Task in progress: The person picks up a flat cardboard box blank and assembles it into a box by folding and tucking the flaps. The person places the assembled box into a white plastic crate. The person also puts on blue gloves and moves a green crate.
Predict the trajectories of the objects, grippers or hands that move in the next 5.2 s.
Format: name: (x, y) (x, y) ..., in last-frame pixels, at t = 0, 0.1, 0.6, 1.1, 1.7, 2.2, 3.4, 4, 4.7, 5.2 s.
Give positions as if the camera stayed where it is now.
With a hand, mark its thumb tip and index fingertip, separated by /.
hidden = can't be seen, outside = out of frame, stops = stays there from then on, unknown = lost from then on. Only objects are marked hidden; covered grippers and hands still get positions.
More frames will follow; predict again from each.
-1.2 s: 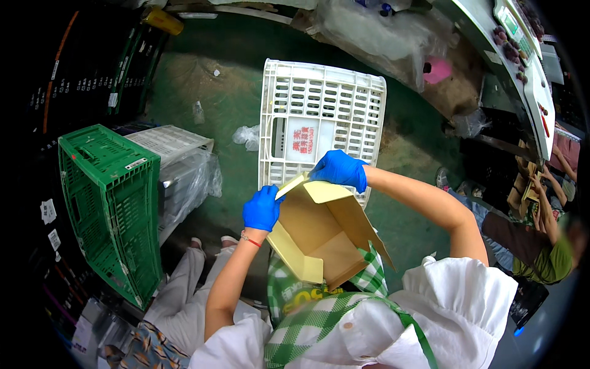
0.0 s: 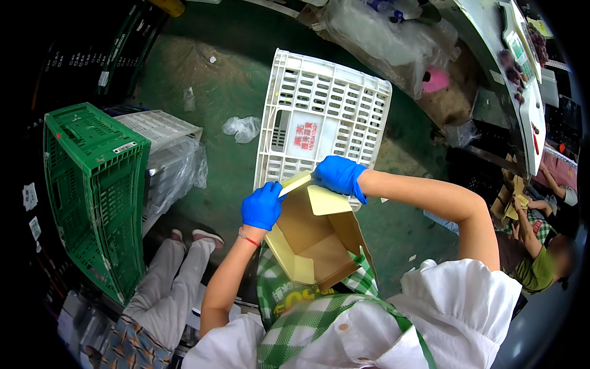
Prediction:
yellow cardboard box: (313, 232) (314, 233) (312, 231) (309, 230) (310, 231) (311, 214) (353, 168) (354, 165) (350, 182) (360, 186)
left hand: (281, 196)/(278, 189) (281, 197)/(278, 190) (280, 194)/(279, 189) (276, 199)/(279, 194) (276, 192)/(278, 187) (260, 178)/(252, 163) (366, 169)/(398, 134) (366, 142)/(395, 123) (371, 139)/(369, 139) (347, 161)/(349, 149)
right hand: (314, 184)/(318, 182) (315, 185)/(318, 183) (316, 180)/(317, 177) (327, 175)/(318, 173) (347, 197)/(339, 182) (364, 235)/(371, 214) (361, 183)/(375, 175) (377, 178)/(380, 173) (373, 188)/(376, 189) (378, 186)/(386, 180)

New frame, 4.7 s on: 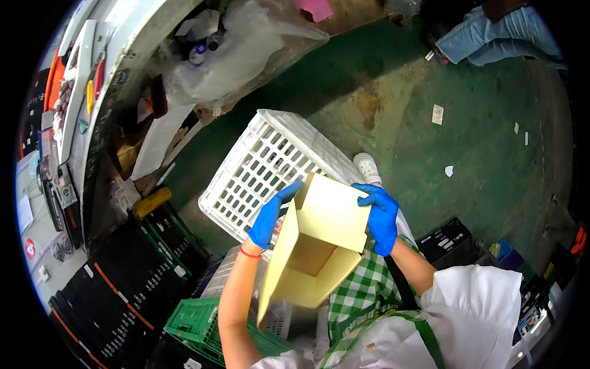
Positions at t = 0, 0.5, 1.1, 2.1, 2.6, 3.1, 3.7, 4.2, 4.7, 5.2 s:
yellow cardboard box: (313, 242) (329, 231) (333, 227) (331, 259) (322, 261) (332, 272) (334, 278) stops
left hand: (285, 198)/(298, 182) (299, 224)/(299, 204) (292, 234)/(298, 215) (310, 246)/(316, 236) (296, 249)/(287, 237) (291, 243)/(323, 244) (286, 227)/(312, 224) (291, 259)/(271, 225) (293, 255)/(288, 219) (298, 255)/(297, 219)
right hand: (358, 202)/(359, 204) (360, 198)/(367, 174) (357, 194)/(357, 186) (344, 209)/(337, 206) (350, 238)/(334, 241) (362, 264)/(339, 225) (351, 234)/(333, 229) (350, 230)/(326, 229) (353, 220)/(335, 200) (356, 223)/(343, 204)

